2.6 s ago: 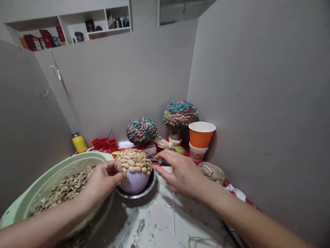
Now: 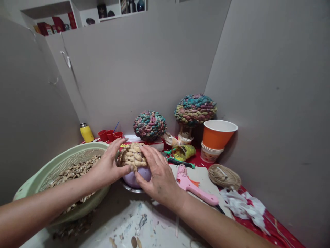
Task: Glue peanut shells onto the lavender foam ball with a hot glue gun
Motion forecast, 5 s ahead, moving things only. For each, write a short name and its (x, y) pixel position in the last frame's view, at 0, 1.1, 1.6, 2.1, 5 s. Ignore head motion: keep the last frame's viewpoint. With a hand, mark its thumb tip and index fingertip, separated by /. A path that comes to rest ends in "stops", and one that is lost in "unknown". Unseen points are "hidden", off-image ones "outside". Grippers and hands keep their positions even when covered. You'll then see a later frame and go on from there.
left hand: (131, 165)/(127, 140) (133, 165)/(134, 143) stops
right hand: (139, 171)/(139, 148) (139, 171)/(139, 149) (138, 170)/(139, 148) (139, 170)/(139, 148) (148, 174)/(140, 160)

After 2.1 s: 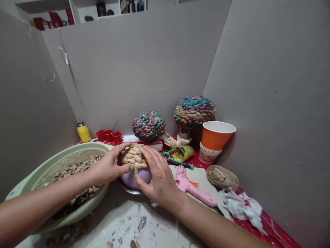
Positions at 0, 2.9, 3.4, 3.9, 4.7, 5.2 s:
right hand: (139, 171)/(139, 149) (149, 176)/(140, 162) (145, 185)/(134, 179) (152, 163)/(147, 148) (152, 157)/(150, 145) (151, 157)/(150, 145)

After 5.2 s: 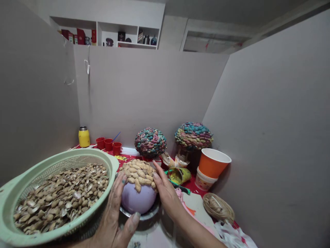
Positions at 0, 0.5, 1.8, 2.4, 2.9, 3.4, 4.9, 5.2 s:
left hand: (130, 212)/(121, 182) (140, 242)/(142, 224) (149, 242)/(158, 219) (145, 240)/(155, 216) (143, 237)/(149, 212) (139, 234)/(139, 208) unknown
right hand: (154, 173)/(153, 161) (154, 174)/(153, 162) (155, 174)/(153, 162) (155, 174)/(153, 162) (154, 174)/(152, 161) (143, 193)/(145, 172) (147, 246)/(133, 221) outside

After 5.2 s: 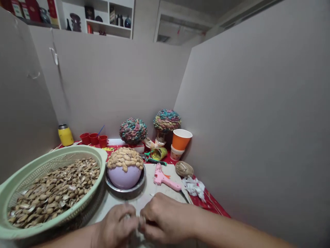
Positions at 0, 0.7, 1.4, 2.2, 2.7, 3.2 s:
pink hot glue gun: (164, 179) (160, 176) (175, 166) (185, 173) (185, 175) (190, 166)
peanut shell: (125, 167) (125, 167) (125, 167) (125, 169) (129, 180) (129, 181)
lavender foam ball partly covered in shells: (125, 168) (125, 168) (125, 168) (126, 168) (130, 177) (129, 179)
shallow steel bowl: (126, 189) (126, 189) (126, 189) (130, 188) (132, 200) (129, 205)
right hand: (144, 229)/(153, 231) (161, 181)/(160, 173) (176, 175)/(173, 157) (174, 175)/(169, 177) (173, 178)/(168, 179) (178, 165)/(172, 167)

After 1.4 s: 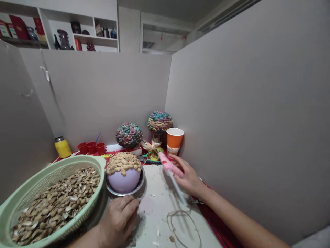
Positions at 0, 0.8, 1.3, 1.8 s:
pink hot glue gun: (171, 165) (180, 170) (180, 172) (183, 164)
peanut shell: (123, 172) (124, 174) (129, 184) (129, 185)
lavender foam ball partly covered in shells: (124, 173) (125, 173) (130, 181) (129, 183)
shallow steel bowl: (126, 194) (130, 192) (133, 203) (131, 209)
left hand: (132, 210)/(140, 202) (128, 200)/(133, 196) (135, 212)/(140, 209) (147, 223)/(149, 226)
right hand: (173, 174)/(168, 157) (170, 173)/(167, 176) (170, 177)/(166, 179) (173, 164)/(168, 167)

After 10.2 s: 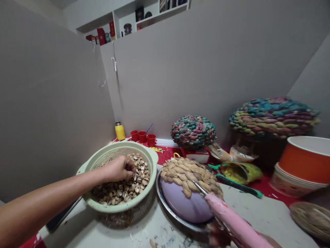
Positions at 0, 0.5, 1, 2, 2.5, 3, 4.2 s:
peanut shell: hidden (135, 164) (161, 184) hidden hidden (224, 226) (227, 232)
left hand: (131, 176)/(134, 177) (140, 164)/(135, 164) (165, 186)/(156, 183) (142, 140)/(140, 146) (124, 169)/(124, 166) (112, 226)/(116, 209) (133, 224)/(139, 227)

